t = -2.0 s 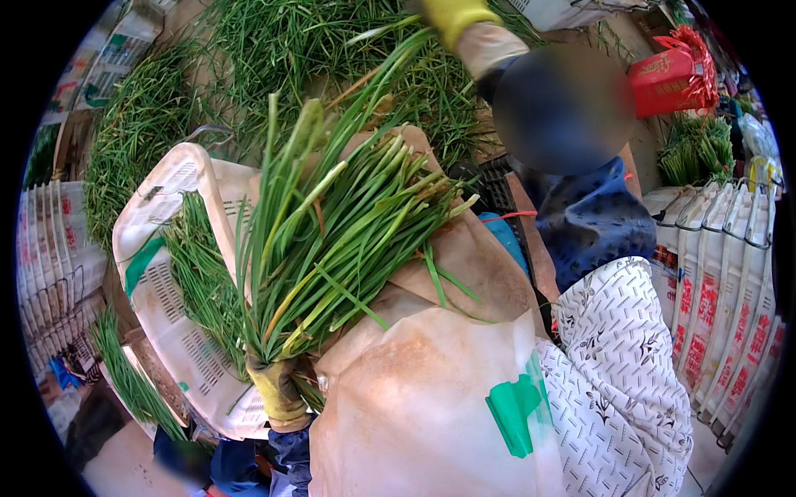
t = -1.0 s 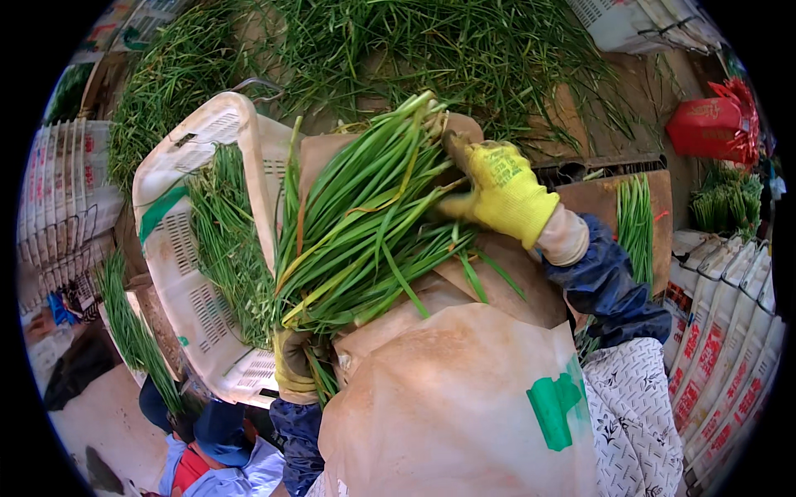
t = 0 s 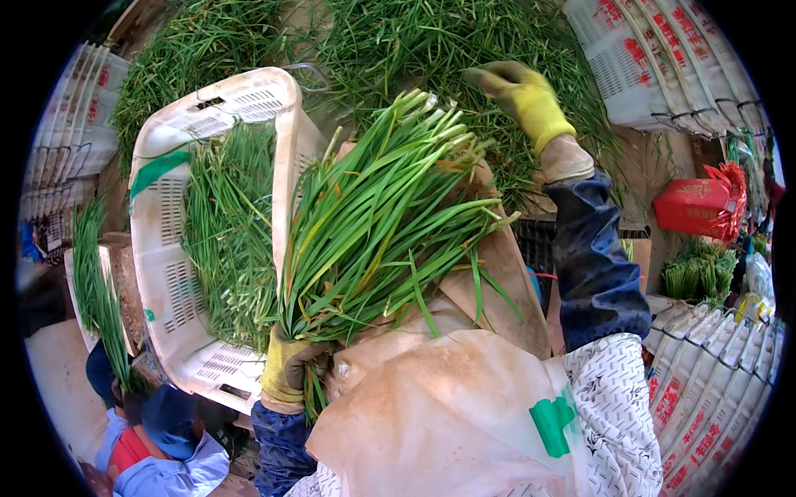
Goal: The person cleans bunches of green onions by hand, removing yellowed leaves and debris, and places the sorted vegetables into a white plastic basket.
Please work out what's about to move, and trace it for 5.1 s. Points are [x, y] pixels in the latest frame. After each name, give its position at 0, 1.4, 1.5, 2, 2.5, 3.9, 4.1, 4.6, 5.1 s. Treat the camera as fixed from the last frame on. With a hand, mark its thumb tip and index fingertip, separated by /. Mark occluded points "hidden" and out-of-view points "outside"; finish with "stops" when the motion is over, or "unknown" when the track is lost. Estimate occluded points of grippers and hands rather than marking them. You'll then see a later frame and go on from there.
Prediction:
large bunch of green onions: [373, 224] [350, 215] [363, 210] [360, 216] [452, 62] [413, 253] [414, 258] [406, 259] [410, 249]
left hand: [325, 338]/[323, 319] [300, 339]/[300, 330] [306, 331]/[306, 323] [281, 333]/[271, 309] [225, 137]/outside [290, 332]/[295, 319] [295, 339]/[286, 310] [287, 347]/[293, 323] [333, 118]/[346, 76]
right hand: [471, 76]/[478, 80] [487, 215]/[488, 165] [479, 217]/[473, 179] [517, 145]/[520, 136] [542, 86]/[548, 75] [519, 99]/[487, 110] [559, 83]/[525, 85] [428, 126]/[427, 96] [442, 84]/[427, 61]

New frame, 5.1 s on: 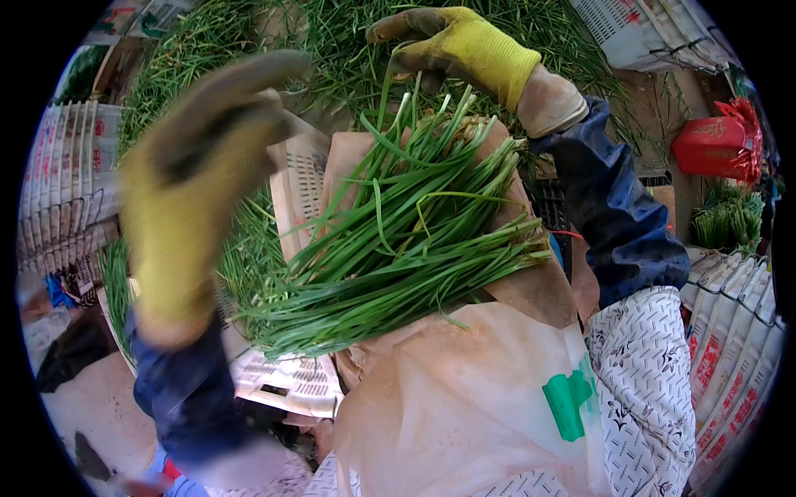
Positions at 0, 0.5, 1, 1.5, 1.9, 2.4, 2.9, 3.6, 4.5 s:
small bunch of green onions: hidden [364, 109] [328, 85] [384, 81] [358, 85] [377, 118] [363, 79] [277, 75] [283, 91]
left hand: [276, 130]/[285, 85] [380, 112]/[348, 58] [337, 95]/[320, 57] [416, 72]/[420, 60] [409, 62]/[411, 62] [399, 131]/[398, 91] [417, 82]/[408, 36] [315, 16]/[318, 8] [338, 22]/[349, 16]
right hand: [402, 60]/[384, 40] [431, 63]/[419, 31] [402, 76]/[394, 70] [415, 10]/[403, 15] [462, 97]/[455, 90] [448, 84]/[445, 81] [422, 71]/[406, 58] [503, 125]/[473, 93] [482, 141]/[457, 115]

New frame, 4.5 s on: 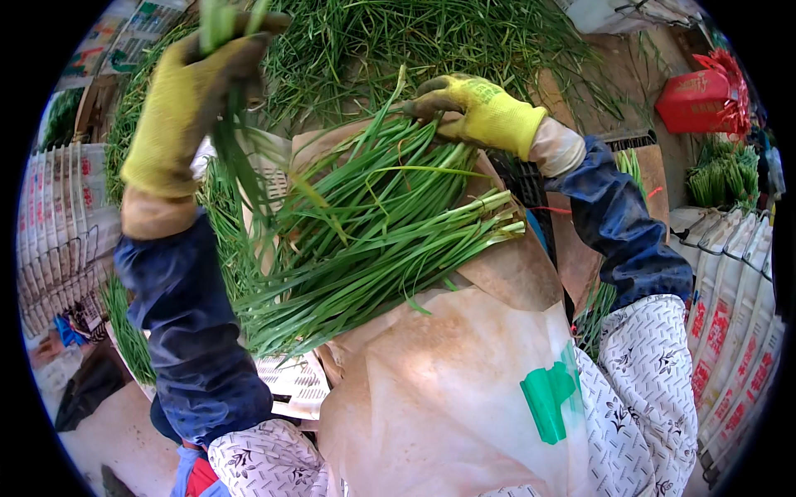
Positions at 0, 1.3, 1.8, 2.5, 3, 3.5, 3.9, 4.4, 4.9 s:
small bunch of green onions: [234, 106] [272, 76] [64, 127] [100, 136] [147, 103] [253, 76] [215, 90] [152, 106] [140, 144]
left hand: [271, 34]/[285, 25] [290, 24]/[306, 12] unknown
right hand: [448, 124]/[419, 101] [403, 114]/[384, 99] [400, 69]/[394, 68] [431, 17]/[429, 19] outside outside [417, 19]/[405, 1] [354, 23]/[325, 15] [297, 106]/[280, 84]

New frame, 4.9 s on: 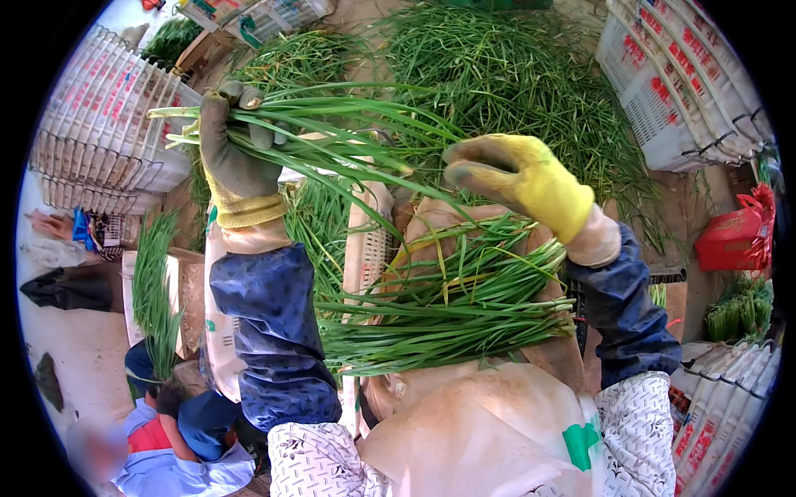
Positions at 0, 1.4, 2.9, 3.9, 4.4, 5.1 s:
small bunch of green onions: [311, 130] [301, 171] [370, 157] [377, 135] [391, 139] [400, 137]
left hand: [211, 102]/[237, 87] [195, 158]/[217, 136] [335, 117]/[354, 128] [344, 93]/[355, 60] [365, 82]/[386, 75] [370, 93]/[384, 84]
right hand: [463, 183]/[450, 157] [529, 124]/[529, 108] [552, 65]/[524, 67] [506, 100]/[495, 85] [452, 138]/[449, 142] [450, 115]/[445, 117]

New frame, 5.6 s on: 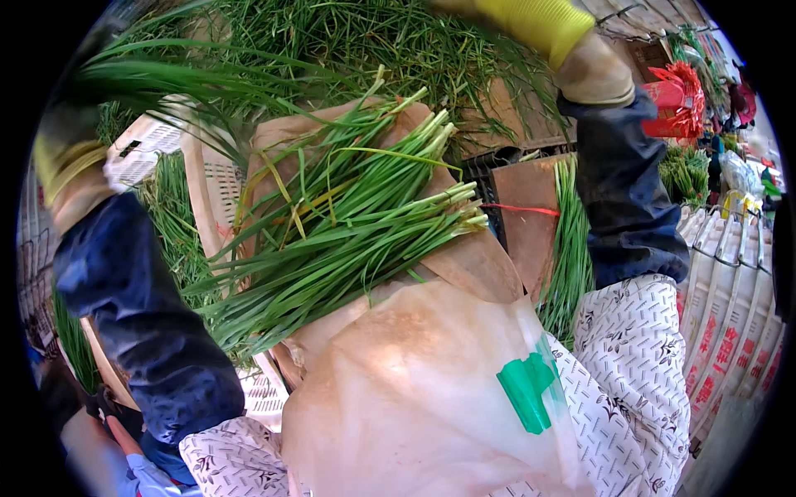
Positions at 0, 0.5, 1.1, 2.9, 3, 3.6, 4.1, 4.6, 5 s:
small bunch of green onions: [162, 81] [176, 83] [209, 90] [278, 85] [268, 85] outside outside outside outside
right hand: [457, 2]/outside [476, 159]/[468, 148] unknown

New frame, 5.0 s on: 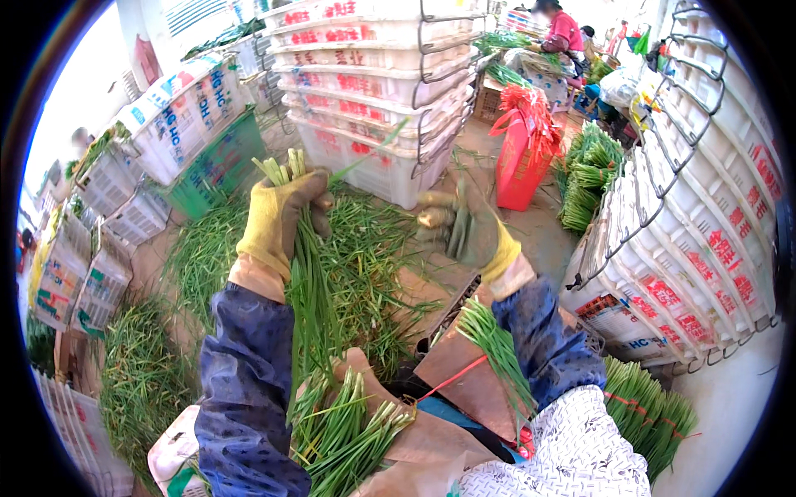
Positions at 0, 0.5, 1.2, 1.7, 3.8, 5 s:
small bunch of green onions: [308, 267] [396, 217] [465, 205] [441, 209] [513, 268] [486, 322]
left hand: [323, 173]/[325, 176] [427, 116]/[420, 117] [511, 106]/[505, 98] [490, 116]/[486, 107] [409, 146]/[411, 139] [264, 441]/[249, 414]
right hand: [464, 184]/[424, 200] [492, 310]/[456, 315] [547, 259]/[522, 242] [602, 148]/[583, 136] [482, 251]/[463, 221] [311, 331]/[317, 328]

